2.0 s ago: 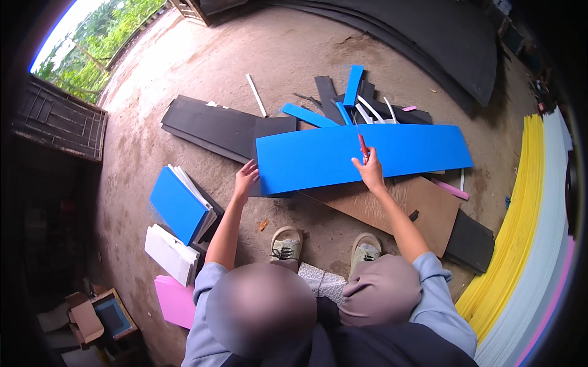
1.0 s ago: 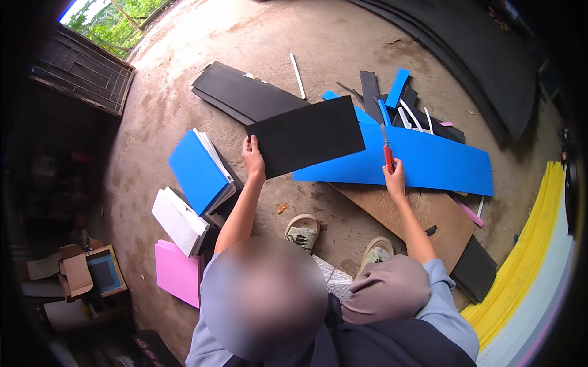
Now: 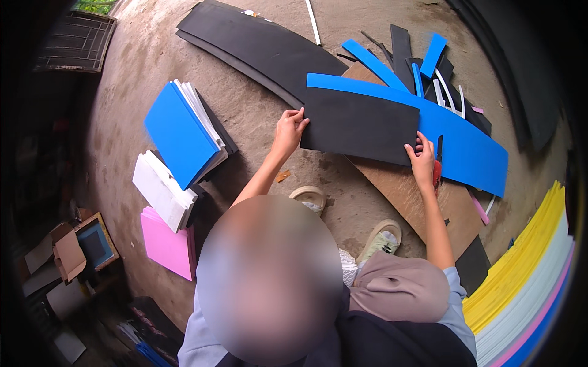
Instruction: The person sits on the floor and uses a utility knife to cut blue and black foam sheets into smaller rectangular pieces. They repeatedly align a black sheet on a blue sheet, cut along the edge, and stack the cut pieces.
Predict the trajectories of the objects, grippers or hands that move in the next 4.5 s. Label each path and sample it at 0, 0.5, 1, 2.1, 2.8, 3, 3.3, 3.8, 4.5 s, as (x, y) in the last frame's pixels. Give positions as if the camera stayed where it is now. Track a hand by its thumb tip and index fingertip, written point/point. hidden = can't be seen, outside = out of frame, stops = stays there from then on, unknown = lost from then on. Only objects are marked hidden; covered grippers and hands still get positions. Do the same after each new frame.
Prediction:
red utility knife: (437, 167) (437, 167) (437, 167) (437, 167) (437, 167) (437, 167) (436, 163) (441, 132) (420, 129)
left hand: (307, 119)/(305, 108) (308, 116)/(306, 105) (306, 116)/(305, 107) (305, 147)/(309, 114) (304, 118)/(300, 97) (324, 117)/(322, 88) (392, 167)/(406, 127) (390, 160)/(405, 125) (387, 163)/(405, 121)
right hand: (406, 146)/(418, 131) (406, 144)/(417, 131) (405, 143)/(415, 131) (405, 140)/(410, 130) (408, 141)/(414, 131) (421, 156)/(435, 144) (422, 173)/(440, 162) (431, 143)/(433, 144) (412, 137)/(416, 138)

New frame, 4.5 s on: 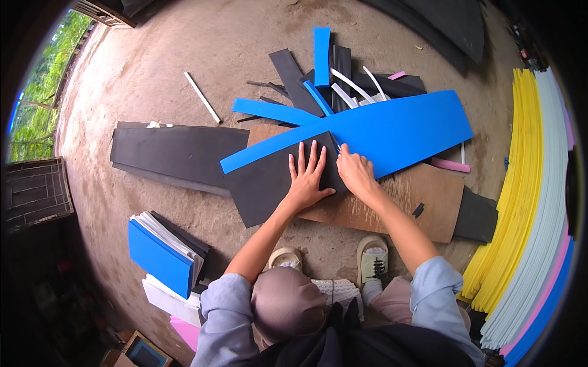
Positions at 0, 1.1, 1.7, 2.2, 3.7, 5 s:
red utility knife: (339, 150) (360, 207) (365, 150) (362, 150) (348, 172) (354, 145)
black rectangular foam sheet: (285, 178) hidden (290, 177) (286, 168) (289, 165) (197, 160)
right hand: (341, 157)/(346, 154) (357, 211)/(361, 210) (358, 148)/(361, 150) (354, 150)/(357, 151) (347, 178)/(351, 177) (349, 145)/(353, 148)

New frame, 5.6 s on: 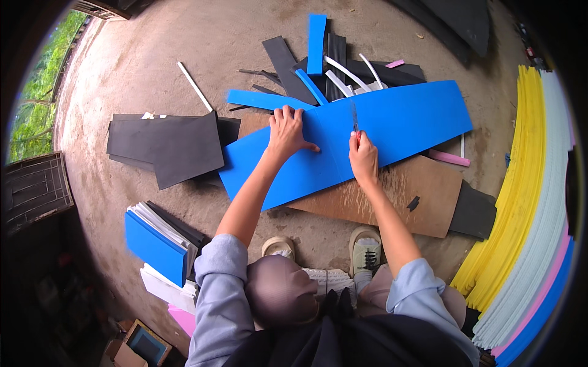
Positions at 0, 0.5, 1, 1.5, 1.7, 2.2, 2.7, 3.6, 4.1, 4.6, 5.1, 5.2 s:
red utility knife: (356, 136) (404, 129) (360, 183) (355, 184) (353, 185) (345, 173) (356, 180) hidden hidden hidden (410, 156) (429, 144)
long blue foam sheet: (347, 140) (354, 143) (368, 147) (364, 141) (362, 143) (361, 144) (359, 139) (354, 144) (356, 146) (353, 147) (419, 98) (419, 98)
blue rectangular foam piece: hidden hidden hidden hidden hidden hidden hidden hidden hidden hidden (276, 212) (262, 214)
left hand: (313, 150)/(298, 109) (330, 144)/(320, 124) (343, 160)/(325, 152) (342, 156)/(326, 148) (340, 158)/(325, 151) (337, 170)/(328, 163) (334, 164)/(328, 156) (343, 172)/(335, 160) (346, 176)/(335, 170) (348, 178)/(336, 167) (270, 164)/(256, 147) (182, 173)/(187, 151)
right hand: (351, 134)/(354, 141) (399, 127)/(394, 134) (357, 189)/(362, 189) (353, 189)/(359, 192) (352, 190)/(358, 194) (347, 178)/(351, 184) (354, 188)/(360, 192) (338, 176)/(340, 163) (341, 192)/(347, 186) (341, 199)/(348, 197) (401, 143)/(402, 150) (413, 125)/(412, 135)

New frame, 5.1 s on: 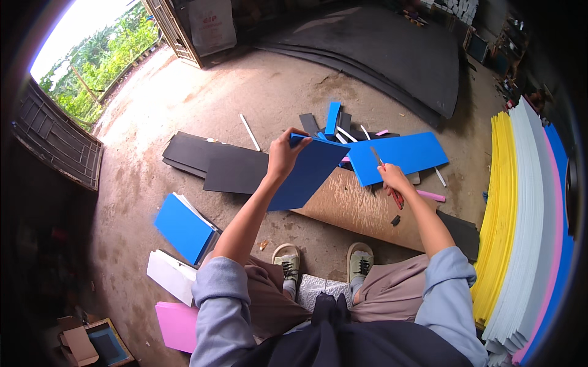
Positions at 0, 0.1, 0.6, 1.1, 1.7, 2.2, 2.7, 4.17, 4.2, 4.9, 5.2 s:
red utility knife: (386, 176) (392, 158) (364, 168) (357, 157) (366, 173) (324, 162) hidden (345, 182) stops
black rectangular foam sheet: (235, 172) (235, 172) (235, 172) (235, 172) (235, 172) (235, 172) (226, 168) (298, 183) stops
blue rectangular foam piece: (306, 172) (301, 163) (305, 164) (324, 118) (303, 182) (296, 180) (296, 183) (301, 165) stops
left hand: (310, 140)/(304, 137) (280, 125)/(279, 125) (234, 132)/(244, 133) (305, 150)/(314, 154) (270, 181)/(274, 185) (254, 193)/(241, 203) (218, 189)/(211, 187) (288, 206)/(277, 193) stops
right hand: (378, 167)/(381, 174) (378, 145)/(381, 155) (346, 164)/(355, 159) (348, 142)/(357, 144) (359, 172)/(364, 171) (324, 176)/(332, 167) (327, 182)/(336, 169) (329, 191)/(329, 177) (327, 191)/(327, 177) (319, 192)/(320, 177) (319, 192)/(320, 178)

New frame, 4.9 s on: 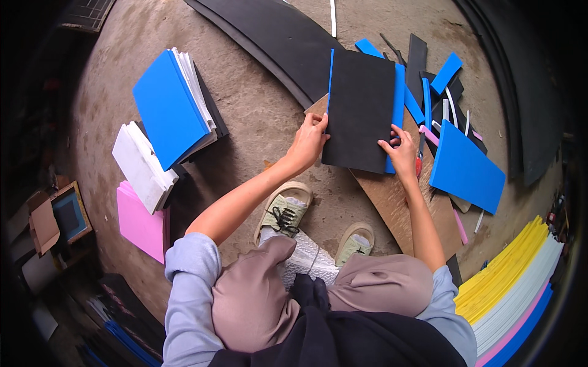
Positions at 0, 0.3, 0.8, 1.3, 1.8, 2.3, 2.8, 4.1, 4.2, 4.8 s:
red utility knife: (419, 163) (419, 163) (419, 163) (419, 163) (419, 163) (419, 163) (419, 163) (397, 77) (396, 75) (390, 202)
blue rectangular foam piece: (396, 112) (396, 112) (396, 112) (396, 112) (396, 112) (406, 106) (417, 114) (434, 118) stops
left hand: (325, 136)/(328, 115) (327, 134)/(327, 113) (332, 133)/(329, 110) (332, 132)/(327, 112) (344, 94)/(328, 74) (334, 90)/(355, 43) (348, 170)/(364, 132) (360, 149)/(369, 88) (361, 149)/(370, 88) (362, 143)/(371, 83)
right hand: (379, 142)/(392, 125) (379, 143)/(391, 125) (379, 144)/(392, 126) (380, 143)/(392, 125) (379, 144)/(392, 127) (374, 144)/(387, 126) (370, 138)/(384, 123) (388, 90)/(392, 87) (388, 87)/(391, 85) (381, 171)/(385, 174)

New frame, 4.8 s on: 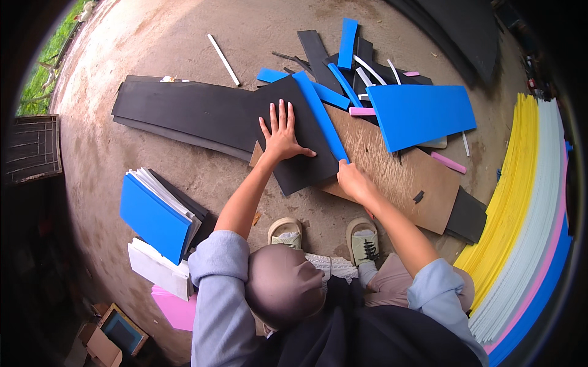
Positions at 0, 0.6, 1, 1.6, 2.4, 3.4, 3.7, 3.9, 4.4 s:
red utility knife: (358, 193) (349, 158) (299, 82) (345, 168) (373, 175) (368, 117) (447, 104) (440, 122) (426, 175)
black rectangular foam sheet: (293, 134) (290, 135) (288, 139) (289, 134) (289, 135) (260, 134) (254, 190) stops
blue rectangular foam piece: (322, 118) (322, 118) (322, 118) (322, 118) (322, 118) (327, 114) (427, 135) (426, 190) (401, 240)
left hand: (312, 156)/(288, 104) (308, 158)/(283, 105) (312, 163)/(285, 110) (310, 158)/(285, 105) (309, 156)/(283, 105) (296, 129)/(265, 97) (296, 43)/(252, 10) (350, 55)/(321, 30) (369, 126)/(367, 103)
right hand: (340, 169)/(346, 169) (351, 165)/(354, 164) (300, 94)/(304, 91) (328, 148)/(329, 148) (357, 163)/(360, 168) (347, 110)/(356, 107) (410, 103)/(416, 97) (414, 118)/(420, 102) (413, 138)/(415, 132)

